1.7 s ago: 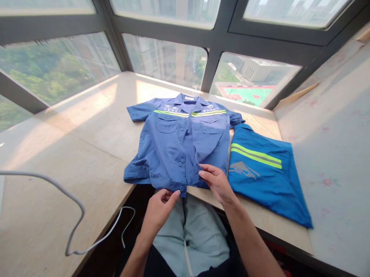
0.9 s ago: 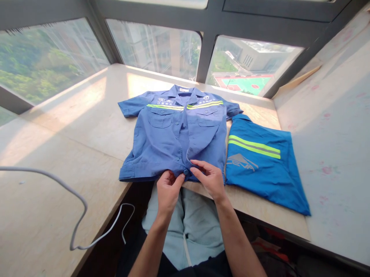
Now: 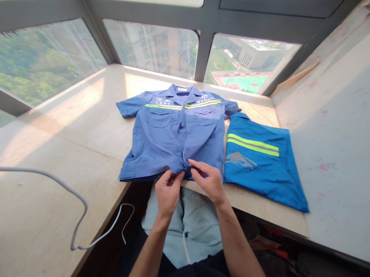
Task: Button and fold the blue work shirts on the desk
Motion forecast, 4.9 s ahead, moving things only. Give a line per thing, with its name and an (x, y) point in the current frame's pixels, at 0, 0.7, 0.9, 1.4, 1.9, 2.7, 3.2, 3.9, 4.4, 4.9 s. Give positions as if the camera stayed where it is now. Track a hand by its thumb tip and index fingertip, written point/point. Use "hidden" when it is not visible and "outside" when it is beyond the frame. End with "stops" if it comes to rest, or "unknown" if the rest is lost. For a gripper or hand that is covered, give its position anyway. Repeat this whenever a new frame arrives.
left hand: (184, 173)/(183, 171) (184, 176)/(184, 175) (184, 176)/(185, 177) (187, 178)/(186, 181) (184, 174)/(182, 173) (186, 173)/(182, 174) (183, 182)/(179, 174) (183, 181)/(181, 181) (180, 180)/(178, 182) (181, 180)/(176, 181)
right hand: (193, 169)/(186, 161) (190, 171)/(186, 162) (191, 171)/(188, 162) (195, 173)/(188, 163) (190, 173)/(182, 164) (190, 171)/(187, 162) (188, 171)/(186, 164) (188, 170)/(189, 165) (187, 170)/(186, 164) (187, 176)/(183, 170)

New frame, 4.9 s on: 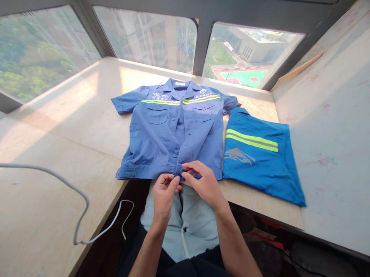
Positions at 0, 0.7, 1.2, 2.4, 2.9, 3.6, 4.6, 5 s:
left hand: (179, 177)/(174, 178) (132, 169)/(124, 167) (104, 172)/(107, 183) (166, 170)/(159, 156) (150, 177)/(155, 155) (168, 170)/(167, 151) (172, 111)/(170, 111) (172, 107)/(172, 109)
right hand: (185, 173)/(181, 167) (180, 172)/(178, 169) (186, 167)/(185, 162) (204, 179)/(199, 163) (238, 176)/(225, 169) (206, 185)/(197, 172) (189, 103)/(182, 101) (186, 97)/(185, 100)

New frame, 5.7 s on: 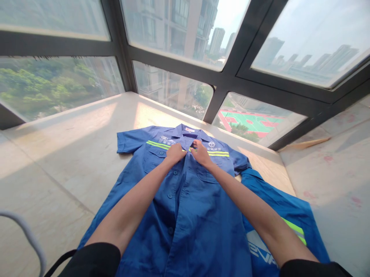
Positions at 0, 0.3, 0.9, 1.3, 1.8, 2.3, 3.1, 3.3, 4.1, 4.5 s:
blue button-up work shirt with chest pockets: (184, 182) (184, 182) (185, 182) (181, 188) (183, 194) stops
left hand: (186, 151)/(182, 151) (186, 150)/(185, 150) (187, 145)/(188, 146) (177, 189)/(178, 186) (173, 226)/(177, 220) (173, 225)/(177, 224) (175, 222)/(174, 219) stops
right hand: (191, 149)/(192, 141) (188, 158)/(188, 151) (192, 156)/(190, 153) (191, 166)/(183, 159) (187, 219)/(181, 225) (182, 223)/(177, 228) (183, 224)/(173, 223) (183, 225)/(174, 220) (182, 224)/(178, 223) (181, 225)/(177, 223)

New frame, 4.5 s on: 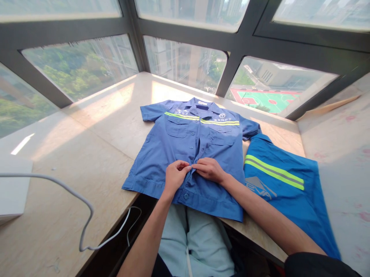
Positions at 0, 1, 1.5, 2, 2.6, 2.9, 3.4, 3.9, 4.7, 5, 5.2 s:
left hand: (191, 167)/(190, 166) (198, 176)/(191, 165) (189, 173)/(192, 167) (188, 172)/(192, 169) (187, 172)/(192, 170) (188, 172)/(191, 169) (189, 171)/(190, 169) (190, 168)/(191, 169) (187, 170)/(185, 166) (175, 173)/(167, 160) (167, 174)/(159, 160)
right hand: (195, 168)/(192, 168) (195, 169)/(190, 167) (194, 170)/(190, 168) (195, 169)/(190, 170) (195, 168)/(190, 169) (195, 167)/(192, 165) (195, 170)/(196, 174) (193, 170)/(195, 174) (191, 170)/(194, 170) (200, 178)/(200, 164) (206, 191)/(207, 170)

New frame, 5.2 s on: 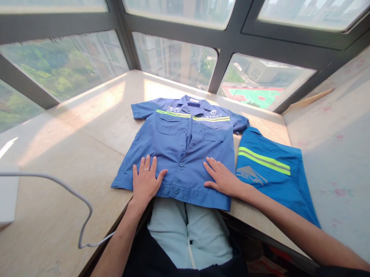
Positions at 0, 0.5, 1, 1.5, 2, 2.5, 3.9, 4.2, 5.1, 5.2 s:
left hand: (165, 170)/(156, 157) (167, 163)/(156, 153) (181, 170)/(178, 156) (154, 144)/(148, 138) (148, 147)/(139, 140) (148, 147)/(139, 139) (176, 149)/(179, 147) (177, 148)/(180, 147) (177, 147)/(178, 144) (178, 147)/(178, 144)
right hand: (204, 183)/(203, 164) (205, 185)/(202, 165) (204, 210)/(200, 184) (229, 206)/(219, 187) (236, 203)/(234, 183) (242, 211)/(234, 195) (184, 147)/(184, 149) (185, 147)/(182, 148) (183, 147)/(179, 146) (183, 147)/(179, 146)

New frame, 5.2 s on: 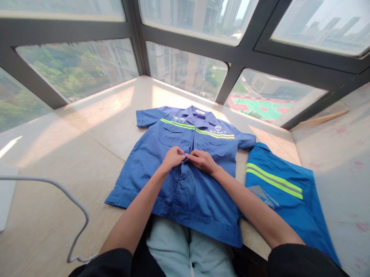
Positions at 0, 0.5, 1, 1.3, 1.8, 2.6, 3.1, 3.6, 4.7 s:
right hand: (189, 159)/(185, 157) (189, 160)/(185, 157) (188, 160)/(185, 158) (190, 159)/(185, 160) (189, 158)/(186, 160) (190, 158)/(188, 159) (186, 162)/(189, 164) stops

